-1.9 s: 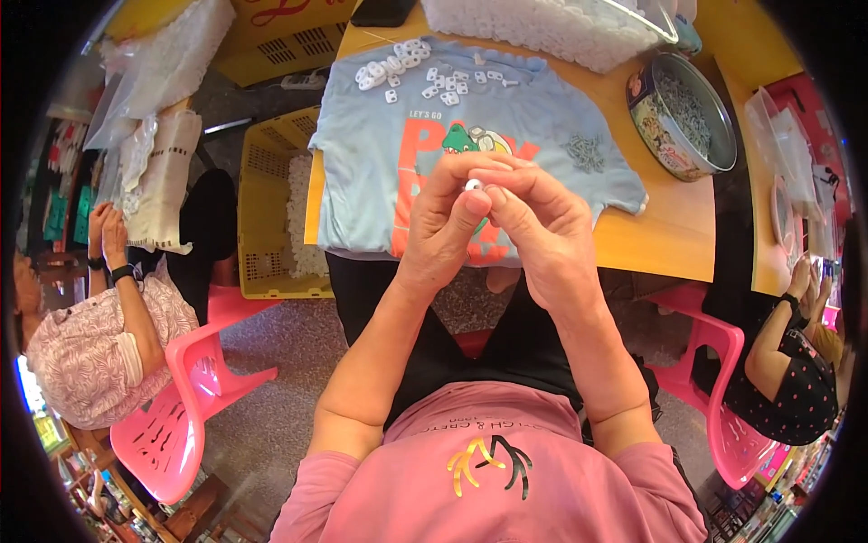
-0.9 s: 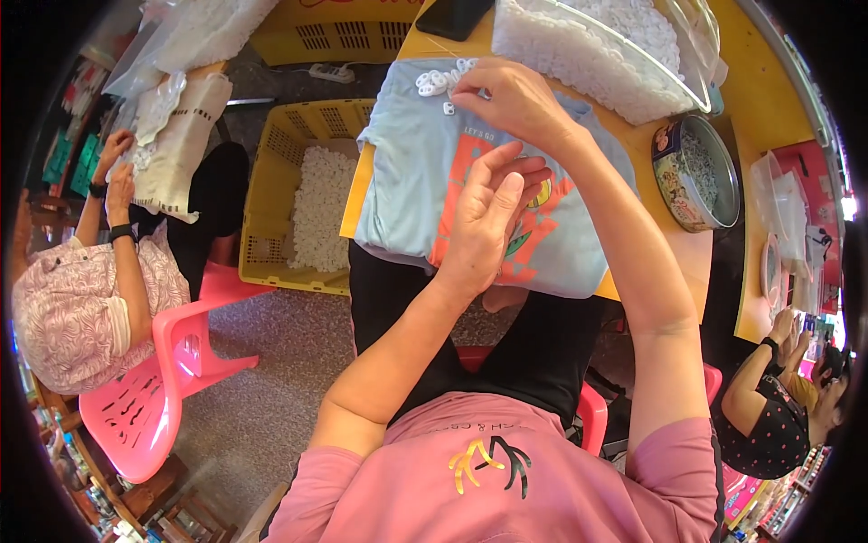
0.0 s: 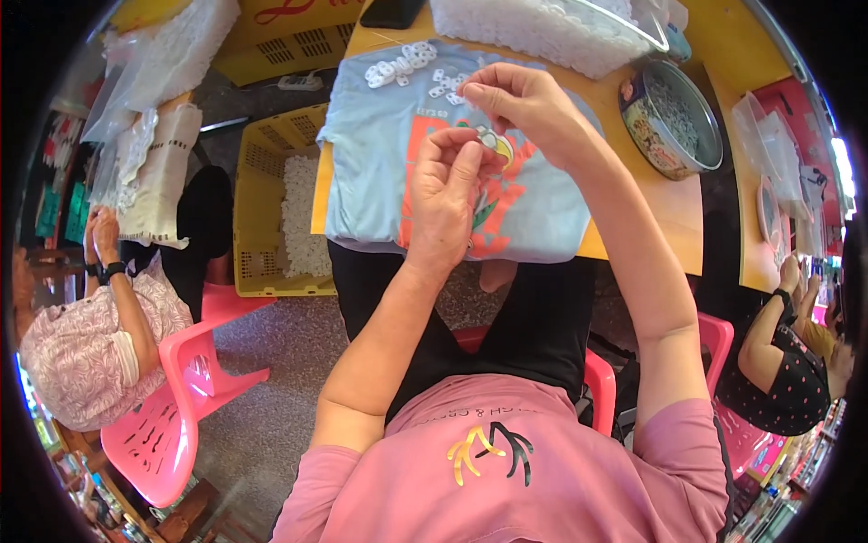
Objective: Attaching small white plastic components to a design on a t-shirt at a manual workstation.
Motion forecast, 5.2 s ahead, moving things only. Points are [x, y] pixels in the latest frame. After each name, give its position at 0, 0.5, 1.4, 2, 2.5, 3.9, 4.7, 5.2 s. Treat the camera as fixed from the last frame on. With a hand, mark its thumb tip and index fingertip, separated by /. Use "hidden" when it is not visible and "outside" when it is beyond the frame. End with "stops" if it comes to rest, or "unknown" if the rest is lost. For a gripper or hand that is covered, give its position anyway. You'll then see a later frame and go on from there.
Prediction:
white two-hole plastic insert: [461, 90] [491, 144] [495, 157] [508, 173] stops
small metal spring: hidden hidden hidden hidden hidden hidden [578, 139] [564, 154]
left hand: [470, 145]/[474, 135] [485, 152]/[482, 148] [485, 162]/[486, 155] [498, 171]/[497, 167] [502, 174]/[502, 170] [500, 170]/[502, 166] stops
right hand: [464, 90]/[464, 97] [512, 138]/[497, 135] [510, 165]/[512, 157] [591, 176]/[591, 165] [577, 165]/[573, 147] [548, 147]/[552, 138] [589, 148]/[579, 131] [574, 159]/[568, 135]

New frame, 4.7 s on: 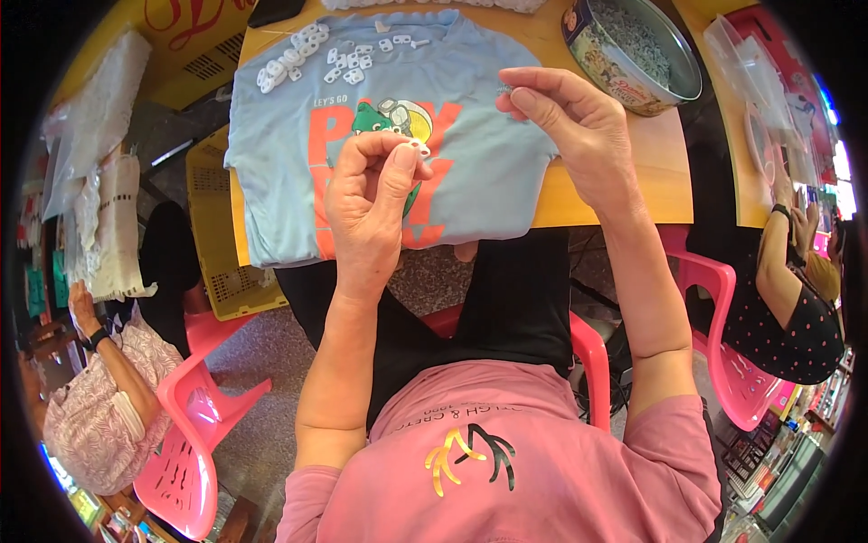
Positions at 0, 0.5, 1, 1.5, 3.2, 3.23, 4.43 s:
white two-hole plastic insert: [419, 148] [426, 151] [443, 157] [441, 154] [422, 139] [423, 138] hidden
small metal spring: [505, 88] [488, 111] [456, 130] [455, 130] [430, 137] [431, 136] hidden
left hand: [405, 154]/[409, 145] [405, 151]/[409, 142] [434, 163]/[437, 146] [428, 157]/[434, 145] [423, 145]/[420, 141] [421, 144]/[419, 141] [417, 146]/[426, 164]
right hand: [520, 97]/[505, 78] [500, 115]/[490, 86] [472, 132]/[466, 101] [468, 135]/[467, 101] [441, 139]/[451, 132] [440, 138]/[450, 133] [429, 131]/[437, 138]

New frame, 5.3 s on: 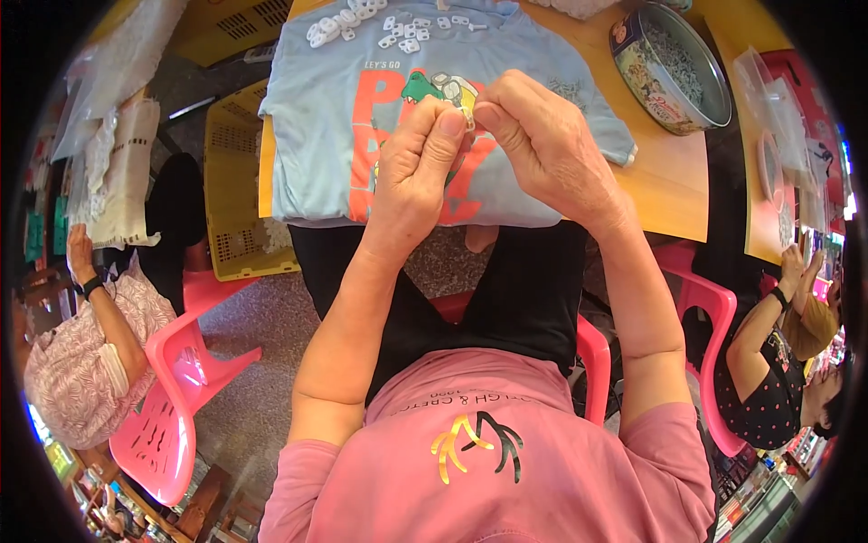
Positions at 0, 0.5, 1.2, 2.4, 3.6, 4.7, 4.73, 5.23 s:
white two-hole plastic insert: hidden hidden hidden hidden [437, 105] [448, 109] [449, 110] [462, 117]
white oval cord lock housing: hidden hidden hidden [322, 42] [476, 98] [471, 111] [473, 112] [483, 100]
left hand: [453, 114]/[465, 139] [462, 129]/[468, 149] [455, 120]/[469, 143] [420, 105]/[442, 133] [419, 104]/[442, 127] [436, 111]/[455, 133] [438, 111]/[456, 133] [451, 115]/[471, 134]
right hand: [485, 111]/[496, 110] [471, 124]/[488, 130] [488, 121]/[495, 119] [339, 38]/[323, 36] [488, 112]/[481, 84] [483, 121]/[470, 98] [487, 119]/[473, 97] [501, 95]/[472, 82]

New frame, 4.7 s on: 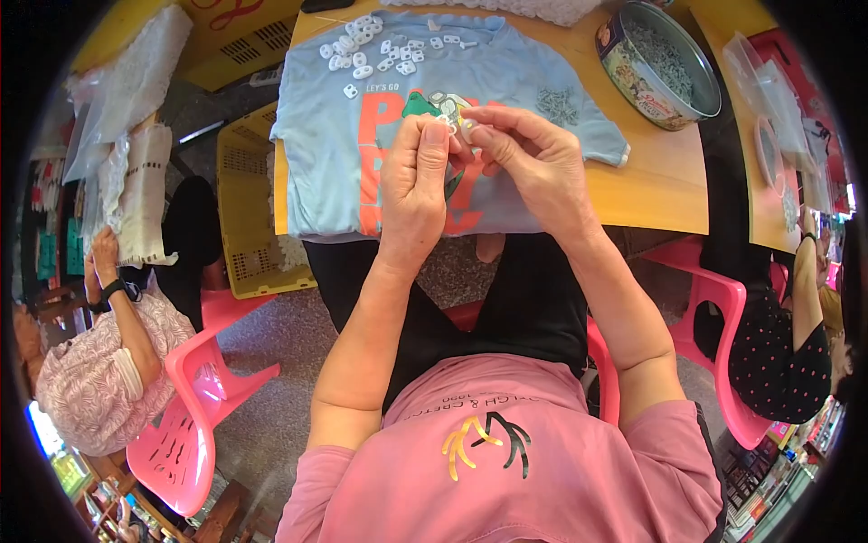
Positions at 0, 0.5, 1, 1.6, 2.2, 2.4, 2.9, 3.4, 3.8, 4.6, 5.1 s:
white two-hole plastic insert: [445, 124] [457, 129] [457, 128] [455, 128] [451, 125] [445, 123] [428, 119] [426, 117] [414, 123] [420, 140] [420, 159]
white oval cord lock housing: [468, 124] [476, 112] [475, 113] [474, 114] [462, 113] [454, 114] [440, 112] [434, 112] [420, 110] [423, 122] [419, 144]
left hand: [435, 126]/[454, 145] [447, 128]/[468, 144] [446, 128]/[465, 144] [444, 126]/[462, 145] [443, 126]/[462, 143] [438, 126]/[456, 140] [425, 126]/[443, 141] [419, 124]/[440, 142] [402, 127]/[431, 143] [406, 158]/[429, 89] [416, 170]/[447, 98]
right hand: [481, 129]/[467, 110] [491, 106]/[464, 96] [495, 104]/[463, 99] [486, 111]/[465, 100] [475, 112]/[459, 97] [470, 114]/[457, 98] [454, 116]/[442, 96] [447, 118]/[436, 99] [434, 108]/[418, 97] [438, 114]/[415, 111] [432, 137]/[413, 136]

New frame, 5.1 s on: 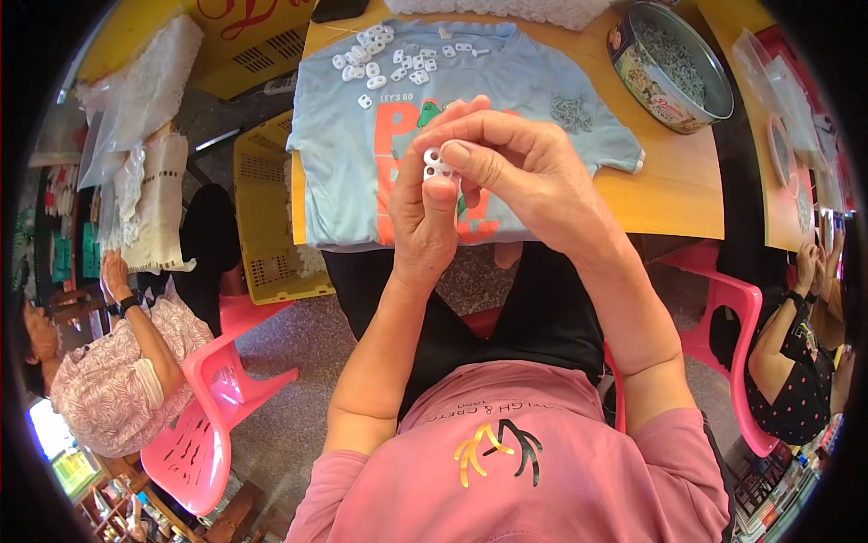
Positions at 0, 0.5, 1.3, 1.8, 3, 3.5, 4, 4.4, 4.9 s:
white oval cord lock housing: [435, 157] [430, 173] [342, 97] hidden hidden hidden hidden hidden hidden
white two-hole plastic insert: [365, 102] [365, 102] [365, 102] [366, 99] [442, 121] [460, 129] [471, 134] [475, 135] [485, 143]
small metal spring: hidden hidden hidden hidden hidden hidden [548, 128] [502, 115] [492, 130]
left hand: [433, 185]/[462, 109] [438, 200]/[460, 126] [448, 132]/[445, 96] [462, 134]/[472, 112] [435, 127]/[434, 123] [457, 138]/[452, 134] [470, 139]/[463, 136] [472, 141]/[466, 140] [484, 148]/[478, 146]
right hand: [448, 151]/[430, 149] [448, 169]/[426, 157] [363, 71]/[345, 68] [376, 89]/[370, 78] [506, 92]/[505, 80] [556, 147]/[554, 140] [559, 138]/[555, 128] [510, 116]/[494, 116] [499, 111]/[490, 134]

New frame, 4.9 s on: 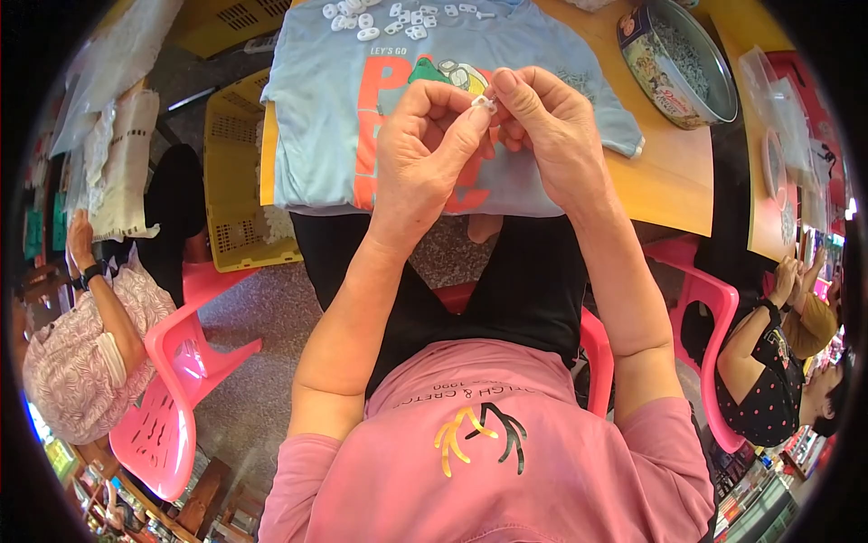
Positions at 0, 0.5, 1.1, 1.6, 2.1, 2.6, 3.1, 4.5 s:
white two-hole plastic insert: [483, 105] [484, 103] [477, 102] [467, 97] [475, 98] stops
right hand: [502, 74]/[487, 97] [501, 76]/[489, 95] [485, 85]/[486, 90] [476, 88]/[482, 95] [498, 75]/[491, 93] [485, 79]/[486, 93] [475, 87]/[489, 93] [482, 79]/[482, 90]

